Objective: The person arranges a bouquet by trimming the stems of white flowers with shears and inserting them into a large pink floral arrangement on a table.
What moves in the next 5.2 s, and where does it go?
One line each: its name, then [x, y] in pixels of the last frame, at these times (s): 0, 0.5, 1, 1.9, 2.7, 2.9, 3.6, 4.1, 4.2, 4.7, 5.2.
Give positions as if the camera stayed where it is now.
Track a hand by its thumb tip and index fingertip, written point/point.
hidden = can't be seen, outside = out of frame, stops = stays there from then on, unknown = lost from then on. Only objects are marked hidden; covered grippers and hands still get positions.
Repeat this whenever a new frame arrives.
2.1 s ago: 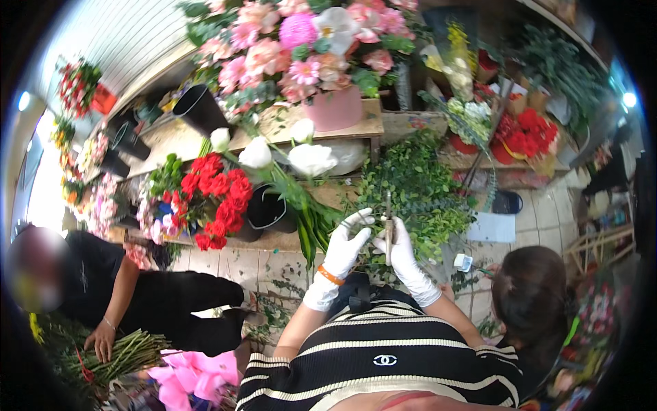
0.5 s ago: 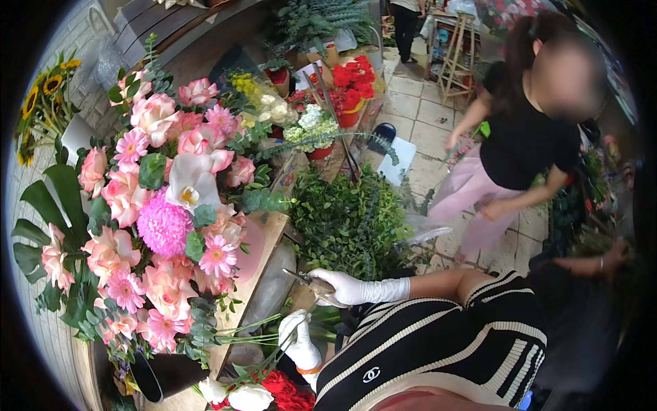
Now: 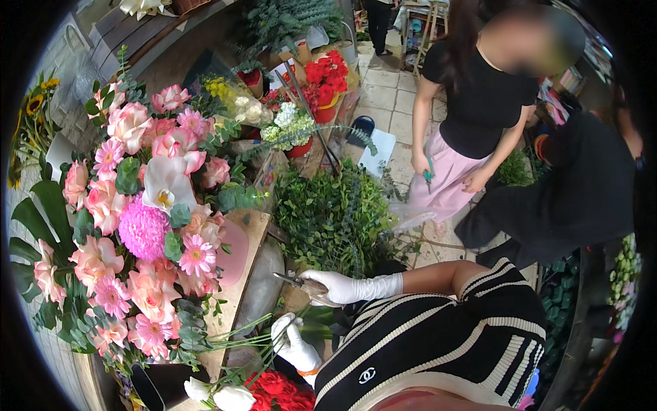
pruning shears with cream handles: [306, 286] [322, 293] [333, 297] hidden hidden hidden hidden [408, 350] stops
small white lisianthus stem: hidden hidden hidden hidden [160, 330] [183, 306] [289, 138] [351, 135] [326, 141] [303, 141] [316, 181]
white lisianthus stem with bud: [218, 378] outside outside hidden hidden hidden [295, 367] [319, 384] [315, 388] [311, 396] [272, 360]
large white lisianthus stem: [241, 390] hidden hidden hidden hidden hidden [323, 348] [335, 358] [333, 354] [319, 352] [284, 327]
left hand: [290, 324]/[292, 321] [260, 354]/[254, 348] [283, 363]/[275, 357] [215, 409]/[214, 401] [280, 303]/[278, 300] [295, 286]/[296, 284] [343, 249]/[342, 244] [335, 262]/[328, 256] [333, 261]/[325, 256] [321, 253]/[307, 251] [324, 258]/[317, 255]
right hand: [311, 302]/[299, 282] [333, 300]/[311, 284] [343, 294]/[318, 291] [356, 393]/[344, 387] [415, 334]/[398, 329] [366, 240]/[356, 245] [352, 186]/[345, 189] [346, 189]/[343, 198] [335, 193]/[332, 202] [309, 188]/[307, 195] [319, 210]/[316, 218]

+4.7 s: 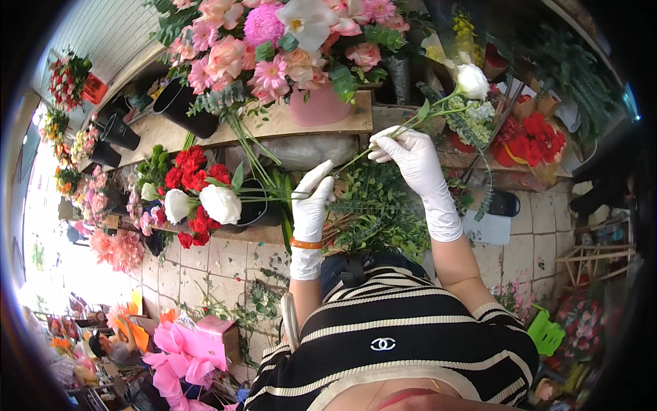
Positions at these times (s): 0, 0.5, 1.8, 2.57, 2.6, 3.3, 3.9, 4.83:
small white lisianthus stem: [426, 115] [394, 143] [310, 124] [400, 66] [410, 71] [363, 60] [357, 66] [354, 61]
white lisianthus stem with bud: [195, 203] [224, 168] [168, 164] [154, 174] [153, 176] [143, 166] [143, 165] [143, 171]
large white lisianthus stem: [236, 201] [256, 170] [170, 181] [160, 187] [159, 189] [168, 184] [172, 180] [170, 186]
left hand: [332, 179]/[330, 165] [334, 187]/[336, 180] [269, 172]/[263, 159] [241, 166]/[242, 153] [240, 167]/[242, 154] [256, 165]/[258, 157] [258, 167]/[259, 158] [252, 169]/[254, 161]
right hand: [380, 139]/[373, 141] [363, 158]/[355, 159] [329, 138]/[314, 142] [408, 91]/[398, 84] [409, 85]/[401, 77] [351, 56]/[348, 55] [345, 74]/[344, 63] [344, 72]/[346, 59]

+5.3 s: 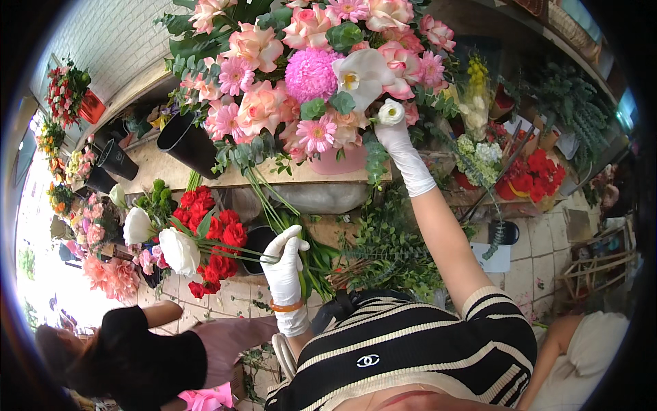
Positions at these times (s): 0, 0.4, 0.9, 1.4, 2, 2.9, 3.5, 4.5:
pruning shears with cream handles: [283, 352] [283, 352] [283, 352] [283, 352] [283, 352] [283, 352] [354, 400] [427, 246]
small white lisianthus stem: [390, 113] [404, 125] [405, 121] [411, 112] [415, 110] [403, 125] stops
white lisianthus stem with bud: [162, 232] [164, 227] [154, 226] [183, 199] [168, 207] [181, 232] [271, 231] [278, 195]
large white lisianthus stem: [198, 252] [198, 248] [200, 246] [229, 213] [218, 225] [234, 209] [324, 255] [321, 209]
left hand: [293, 239]/[295, 229] [295, 239]/[296, 228] [295, 236]/[297, 224] [301, 227]/[305, 216] [304, 235]/[308, 222] [293, 246]/[292, 230] [358, 256]/[357, 238] [392, 241]/[386, 222]
right hand: [372, 119]/[372, 109] [377, 120]/[379, 110] [379, 120]/[379, 110] [387, 109]/[387, 102] [386, 112]/[387, 103] [352, 301]/[336, 288] outside/[348, 399] [414, 262]/[418, 234]

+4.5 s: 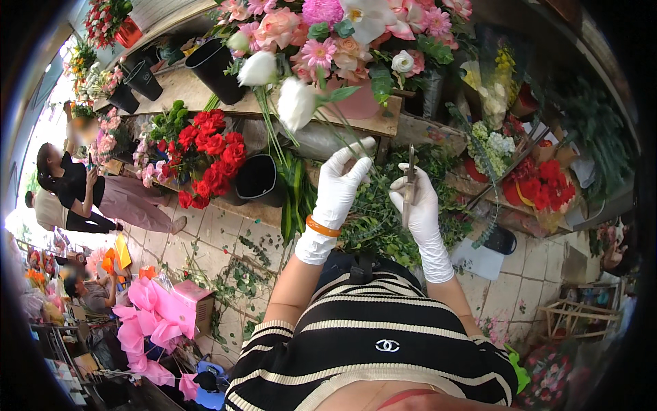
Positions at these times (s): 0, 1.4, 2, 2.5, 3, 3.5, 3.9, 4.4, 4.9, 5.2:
pruning shears with cream handles: [409, 190] [381, 220] [385, 197] [378, 174] [364, 175] [366, 176] [367, 195] [381, 220] [383, 194] [389, 190]
white lisianthus stem with bud: [272, 90] [250, 106] [293, 104] [242, 126] [213, 145] [117, 124] [211, 30] [265, 8] outside outside
large white lisianthus stem: [308, 113] [288, 125] [363, 151] [414, 200] [363, 236] [417, 198] [418, 217] [453, 235] [448, 175] [452, 171]
left hand: [369, 161]/[368, 143] [332, 150]/[337, 145] [360, 171]/[360, 163] [324, 164]/[323, 146] [254, 154]/[265, 152] [143, 100]/[152, 90] [234, 25]/[227, 21] [271, 14]/[273, 14] [298, 15]/[300, 7] [297, 11]/[299, 6]
right hand: [390, 197]/[400, 168] [369, 230]/[366, 219] [374, 193]/[380, 177] [355, 187]/[365, 163] [344, 187]/[354, 164] [348, 185]/[363, 162] [350, 202]/[367, 183] [372, 216]/[392, 199] [377, 199]/[388, 178] [381, 196]/[387, 176]

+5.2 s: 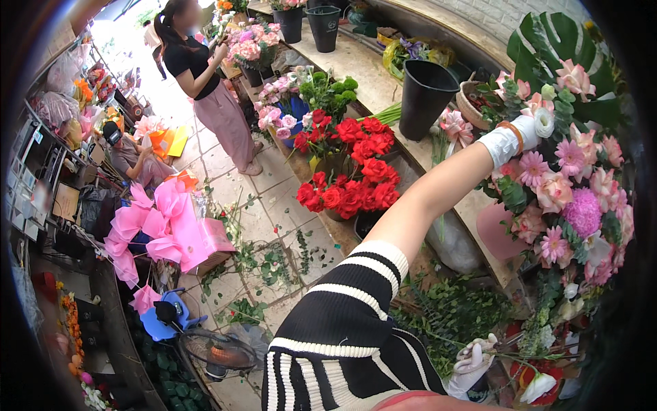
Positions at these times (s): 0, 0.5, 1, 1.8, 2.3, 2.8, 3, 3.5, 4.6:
pruning shears with cream handles: [487, 350] [485, 350] [483, 356] [477, 362] [474, 365] [466, 338] [468, 342] [490, 355] [491, 374]
white lisianthus stem with bud: [543, 121] [538, 121] [529, 118] [533, 128] [531, 133] stops
large white lisianthus stem: [526, 368] [524, 367] [509, 379] [508, 383] [498, 386] [469, 303] [475, 309] [494, 276] [461, 370]
left hand: [536, 135]/[539, 130] [535, 136]/[540, 130] [535, 137]/[535, 131] [538, 141]/[540, 131] [514, 157]/[514, 132] [469, 337]/[483, 323] [472, 334]/[477, 330] [492, 318]/[495, 314] [473, 371]/[487, 369]
right hand: [476, 347]/[489, 334] [481, 344]/[486, 335] [475, 348]/[488, 341] [470, 352]/[483, 345] [466, 356]/[482, 348] [459, 334]/[474, 326] [458, 338]/[471, 331] [485, 350]/[502, 347] [495, 379]/[493, 359]

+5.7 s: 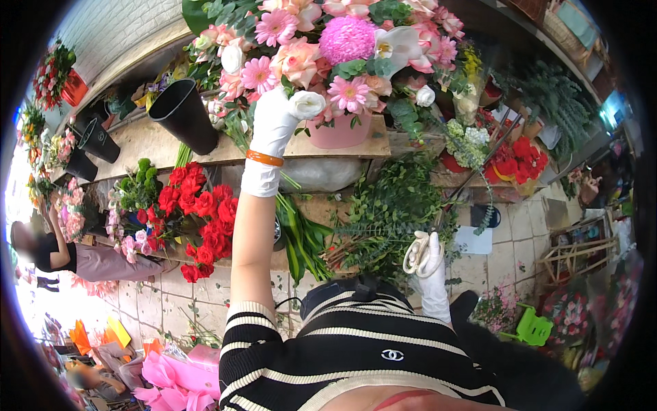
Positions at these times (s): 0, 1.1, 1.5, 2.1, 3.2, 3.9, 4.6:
pruning shears with cream handles: [424, 250] [429, 246] [432, 246] [414, 262] [399, 262] [398, 262] [356, 241]
large white lisianthus stem: [303, 105] [298, 88] [306, 89] [308, 91] hidden hidden hidden
white lisianthus stem with green buds: hidden hidden hidden hidden [251, 144] [260, 149] [253, 200]
left hand: [314, 104]/[299, 101] [297, 79]/[293, 70] [302, 75]/[293, 57] [259, 156]/[261, 146] [263, 163]/[264, 167] [294, 171]/[295, 166] [359, 254]/[357, 255]
right hand: [437, 233]/[417, 233] [441, 230]/[422, 231] [444, 231]/[427, 232] [423, 245]/[409, 247] [404, 245]/[391, 252] [391, 253]/[393, 247] [346, 245]/[348, 227]

